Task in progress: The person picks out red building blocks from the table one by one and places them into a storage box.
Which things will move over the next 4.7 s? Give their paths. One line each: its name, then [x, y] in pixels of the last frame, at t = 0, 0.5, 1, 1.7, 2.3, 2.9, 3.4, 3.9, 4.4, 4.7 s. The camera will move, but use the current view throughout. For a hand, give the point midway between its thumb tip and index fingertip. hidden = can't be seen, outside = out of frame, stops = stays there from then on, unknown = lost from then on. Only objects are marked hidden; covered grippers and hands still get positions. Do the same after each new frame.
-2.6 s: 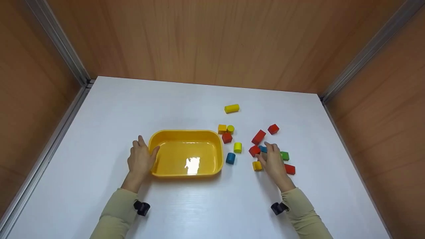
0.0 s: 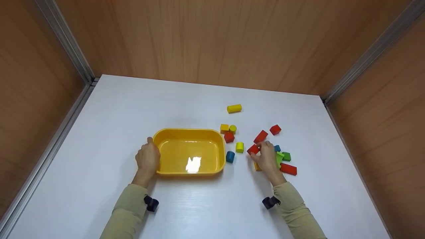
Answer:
red cube block: [254, 150] [239, 148] [221, 148] [207, 157] [206, 161] stops
right hand: [250, 150] [236, 148] [218, 149] [203, 158] [202, 161] [201, 159] [208, 152] [220, 142] [228, 138] [227, 137]

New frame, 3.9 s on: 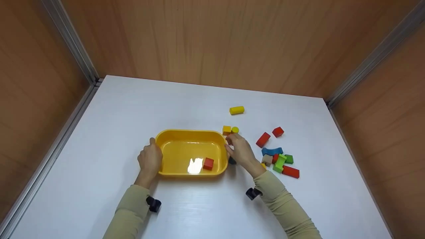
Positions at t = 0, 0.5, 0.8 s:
right hand: [222, 144] [230, 139] [229, 138]

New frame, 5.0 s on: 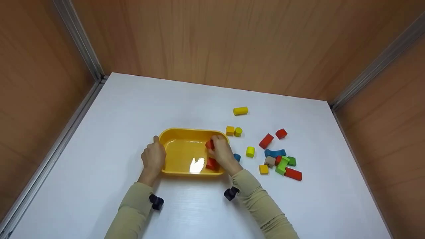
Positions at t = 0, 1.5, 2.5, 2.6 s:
right hand: [206, 144] [209, 144] [239, 140] [243, 140]

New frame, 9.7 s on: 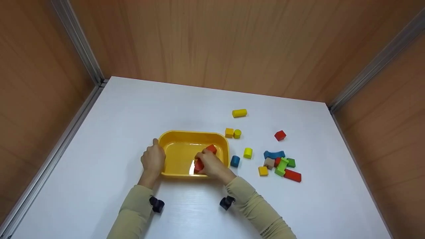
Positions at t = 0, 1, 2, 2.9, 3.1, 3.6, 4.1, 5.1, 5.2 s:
right hand: [192, 166] [202, 157] [237, 159] [271, 161] [274, 161] [276, 162] [275, 161] [277, 157] [276, 156]

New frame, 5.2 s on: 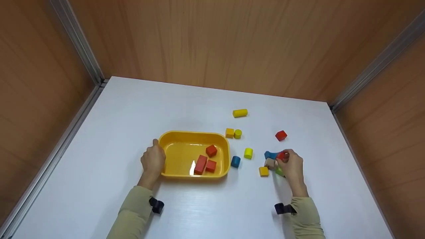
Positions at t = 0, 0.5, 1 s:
small red block: [281, 155] [267, 150] [247, 145]
right hand: [277, 156] [263, 151] [244, 146]

